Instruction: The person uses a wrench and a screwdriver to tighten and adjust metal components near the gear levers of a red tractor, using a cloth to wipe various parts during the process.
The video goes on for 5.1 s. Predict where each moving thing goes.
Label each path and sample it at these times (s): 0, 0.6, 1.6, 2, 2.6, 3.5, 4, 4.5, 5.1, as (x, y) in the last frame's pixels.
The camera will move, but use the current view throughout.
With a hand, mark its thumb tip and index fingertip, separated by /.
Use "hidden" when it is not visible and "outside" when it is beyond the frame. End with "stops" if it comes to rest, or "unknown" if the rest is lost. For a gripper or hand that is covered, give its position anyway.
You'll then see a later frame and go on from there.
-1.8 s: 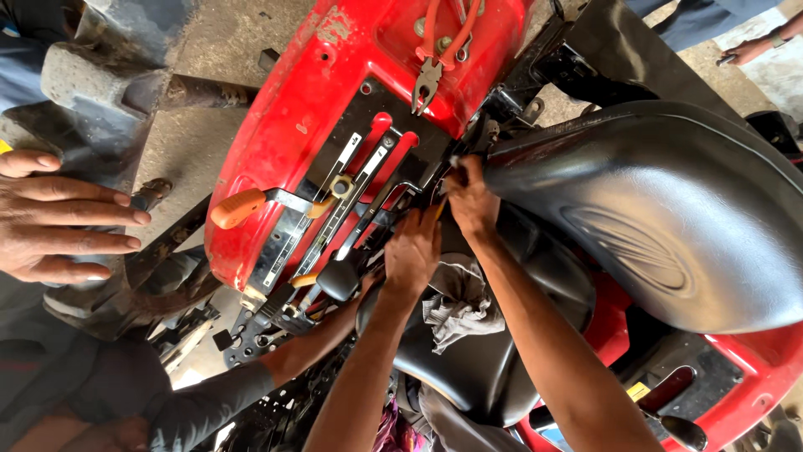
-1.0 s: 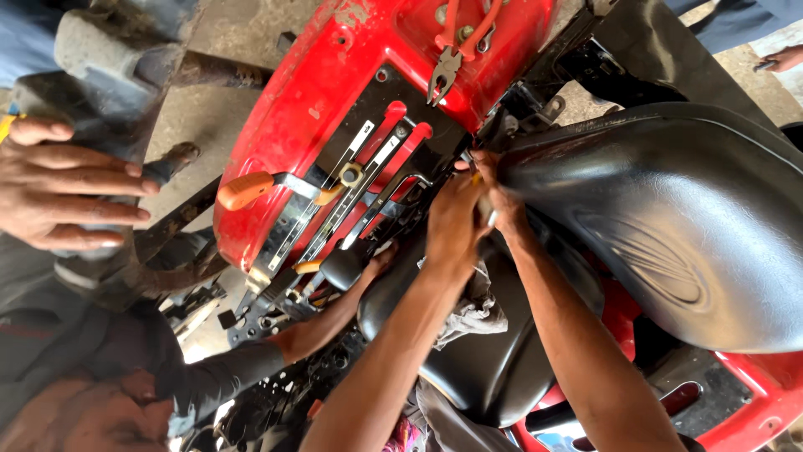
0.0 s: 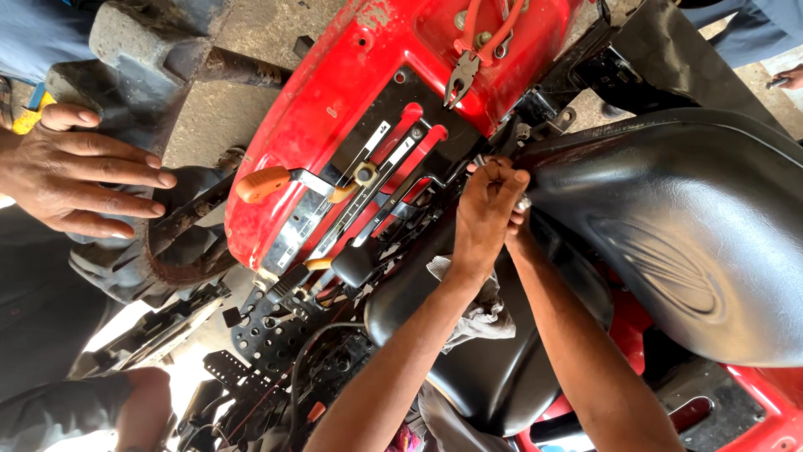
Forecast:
offset ring wrench with yellow grip: (499, 183) (456, 220) (503, 168) (481, 193) (487, 200) (497, 197) (454, 213) (491, 198) (463, 213)
left hand: (521, 174)/(518, 184) (439, 243)/(436, 223) (522, 161)/(519, 173) (472, 219)/(470, 213) (497, 205)/(490, 191) (513, 196)/(510, 194) (443, 237)/(437, 216) (497, 206)/(495, 200) (448, 243)/(449, 219)
right hand: (511, 172)/(490, 163) (483, 171)/(484, 162) (512, 172)/(510, 187) (492, 172)/(482, 160) (492, 166)/(486, 162) (492, 165)/(485, 163) (479, 170)/(481, 162) (494, 163)/(484, 159) (478, 171)/(481, 160)

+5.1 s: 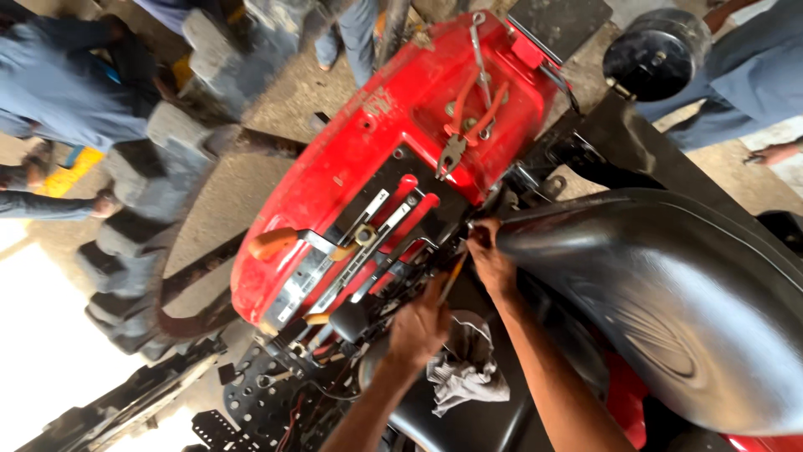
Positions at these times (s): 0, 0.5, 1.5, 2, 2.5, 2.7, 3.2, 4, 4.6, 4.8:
offset ring wrench with yellow grip: (454, 272) (489, 237) (487, 258) (467, 269) (469, 264) (450, 272) (448, 307) (488, 327) stops
left hand: (440, 301)/(441, 278) (499, 233)/(496, 238) (490, 264)/(487, 268) (468, 297)/(467, 296) (471, 286)/(468, 283) (441, 310)/(440, 297) (439, 313)/(437, 300) (392, 281)/(374, 253) (393, 267)/(380, 263) (384, 269)/(380, 263)
right hand: (469, 233)/(471, 224) (485, 229)/(477, 229) (481, 229)/(473, 224) (472, 232)/(474, 231) (474, 231)/(471, 228) (468, 237)/(472, 228) (467, 299)/(472, 289) (455, 218)/(451, 220) (473, 227)/(471, 227) (467, 215)/(466, 210)

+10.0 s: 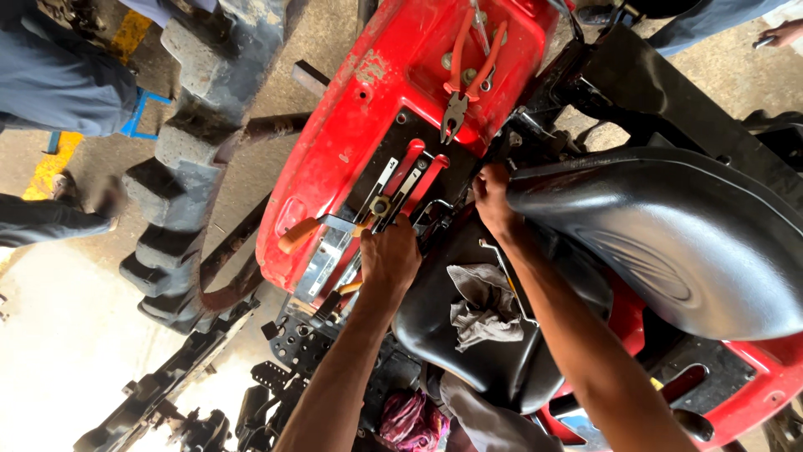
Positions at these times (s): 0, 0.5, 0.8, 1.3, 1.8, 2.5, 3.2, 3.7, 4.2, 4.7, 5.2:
left hand: (409, 234)/(403, 233) (409, 237)/(402, 227) (411, 239)/(402, 231) (406, 237)/(402, 231) (406, 239)/(402, 229) (407, 239)/(403, 234) (406, 240)/(401, 230) (412, 235)/(399, 228) (404, 239)/(388, 241) (397, 237)/(384, 245) (384, 241)/(379, 253)
right hand: (475, 174)/(476, 168) (479, 171)/(478, 181) (475, 172)/(475, 177) (477, 170)/(478, 178) (477, 168)/(477, 175) (486, 173)/(479, 173) (480, 178)/(481, 175) (473, 209)/(472, 202) (450, 137)/(453, 132) (414, 122)/(422, 118) (417, 128)/(419, 128)

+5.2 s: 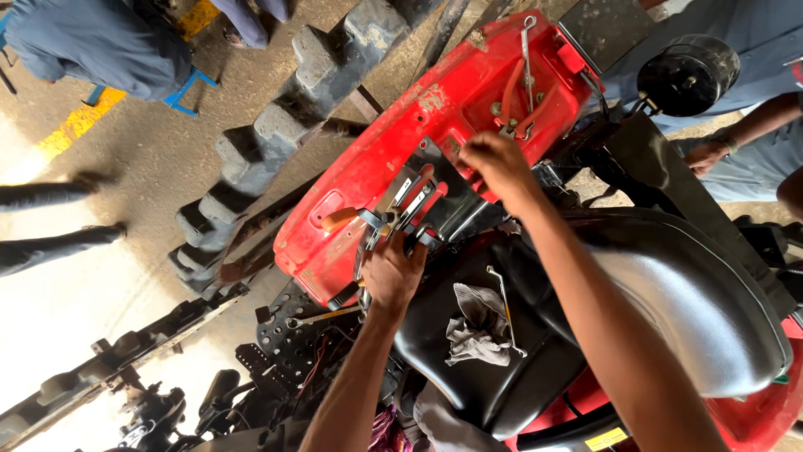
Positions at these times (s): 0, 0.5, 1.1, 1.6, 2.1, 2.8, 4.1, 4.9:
right hand: (464, 153)/(465, 153) (448, 144)/(453, 144) (448, 148)/(450, 141) (441, 143)/(451, 139) (447, 144)/(452, 145) (442, 140)/(455, 135) (460, 131)/(458, 129) (446, 138)/(445, 138)

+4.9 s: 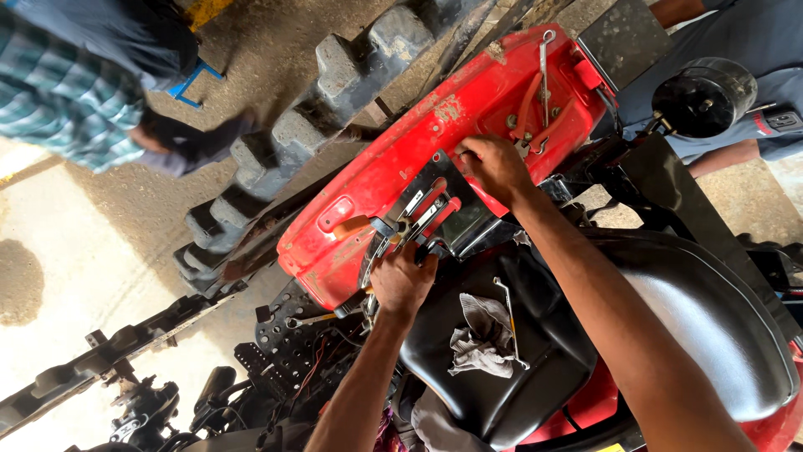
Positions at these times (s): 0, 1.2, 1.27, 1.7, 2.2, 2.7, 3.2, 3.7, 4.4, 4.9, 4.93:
right hand: (463, 150)/(461, 150) (458, 147)/(466, 151) (459, 148)/(465, 153) (464, 155)/(464, 153) (459, 156)/(461, 150) (456, 149)/(466, 147) (454, 151)/(465, 149) (453, 150)/(468, 148) (455, 150)/(471, 156) stops

